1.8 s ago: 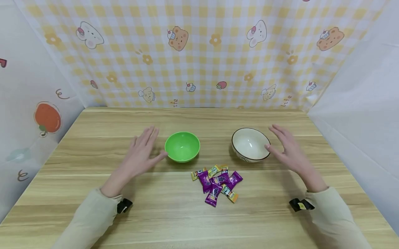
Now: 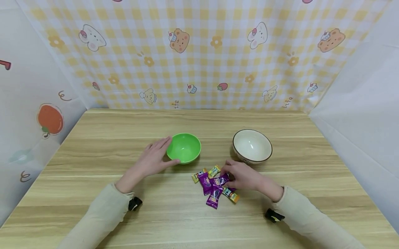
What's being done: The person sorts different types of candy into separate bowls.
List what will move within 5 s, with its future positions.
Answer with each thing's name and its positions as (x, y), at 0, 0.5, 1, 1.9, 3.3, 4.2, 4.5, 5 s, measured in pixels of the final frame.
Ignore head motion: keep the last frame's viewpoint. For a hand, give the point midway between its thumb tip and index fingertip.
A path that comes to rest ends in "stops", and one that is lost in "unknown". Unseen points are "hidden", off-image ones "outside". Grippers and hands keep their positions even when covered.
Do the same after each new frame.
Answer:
purple wrapped candy: (220, 181) (220, 179) (220, 168) (207, 143) (185, 154) stops
right hand: (221, 182) (221, 180) (221, 170) (207, 147) (203, 148) (204, 175) (201, 178) (199, 178)

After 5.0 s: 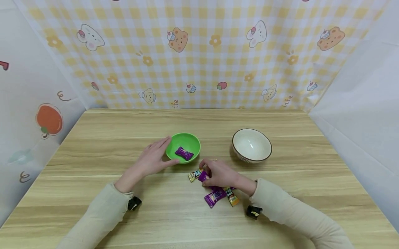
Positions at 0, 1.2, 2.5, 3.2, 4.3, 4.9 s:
purple wrapped candy: (205, 178) (215, 166) (198, 143) (179, 153) stops
right hand: (198, 178) (207, 162) (190, 138) (187, 137) (204, 171) (210, 192)

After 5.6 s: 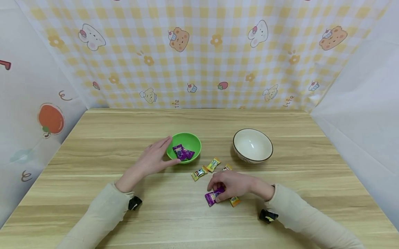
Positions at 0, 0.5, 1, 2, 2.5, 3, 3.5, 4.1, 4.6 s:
purple wrapped candy: (214, 196) (215, 198) (215, 195) (216, 168) (208, 152) (198, 145) (189, 144) (184, 148) (184, 148)
right hand: (210, 198) (212, 200) (212, 198) (209, 168) (202, 154) (194, 144) (186, 142) (192, 142) (203, 154)

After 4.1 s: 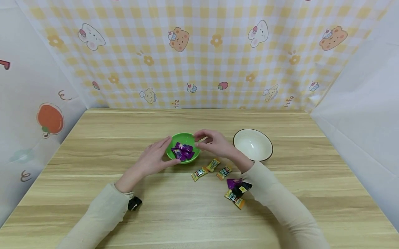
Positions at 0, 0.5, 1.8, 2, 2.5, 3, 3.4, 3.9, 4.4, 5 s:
purple wrapped candy: (234, 184) (234, 184) (234, 184) (236, 183) (236, 181) (235, 181) (229, 175) (218, 160) (204, 147) (191, 141)
right hand: (192, 142) (203, 155) (227, 178) (230, 181) (233, 184) (230, 183) (225, 175) (215, 159) (200, 146) (188, 139)

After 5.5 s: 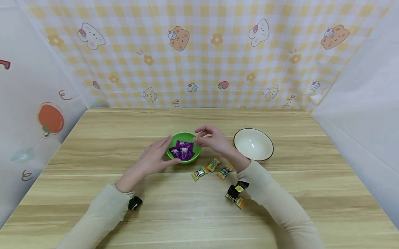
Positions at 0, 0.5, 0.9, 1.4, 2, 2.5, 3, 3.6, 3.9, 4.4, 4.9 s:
yellow wrapped candy: (199, 173) (199, 173) (199, 173) (199, 173) (199, 173) (199, 173) (199, 173) (205, 177) (204, 178) (208, 182) (216, 176)
right hand: (192, 136) (212, 141) (233, 146) (251, 146) (256, 148) stops

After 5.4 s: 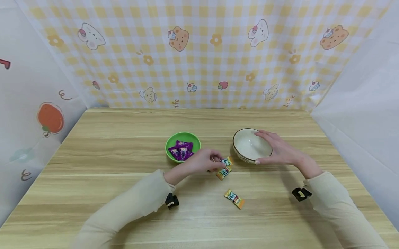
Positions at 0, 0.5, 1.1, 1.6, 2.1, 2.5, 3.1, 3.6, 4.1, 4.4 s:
yellow wrapped candy: (226, 163) (239, 149) (249, 142) (248, 153) stops
yellow wrapped candy: (213, 165) (213, 165) (213, 165) (213, 165) (213, 165) (215, 166) (218, 167) (217, 172) stops
left hand: (223, 166) (236, 154) (248, 147) (241, 145) (223, 155) (222, 161) (219, 172) (215, 174) (216, 175) (220, 175)

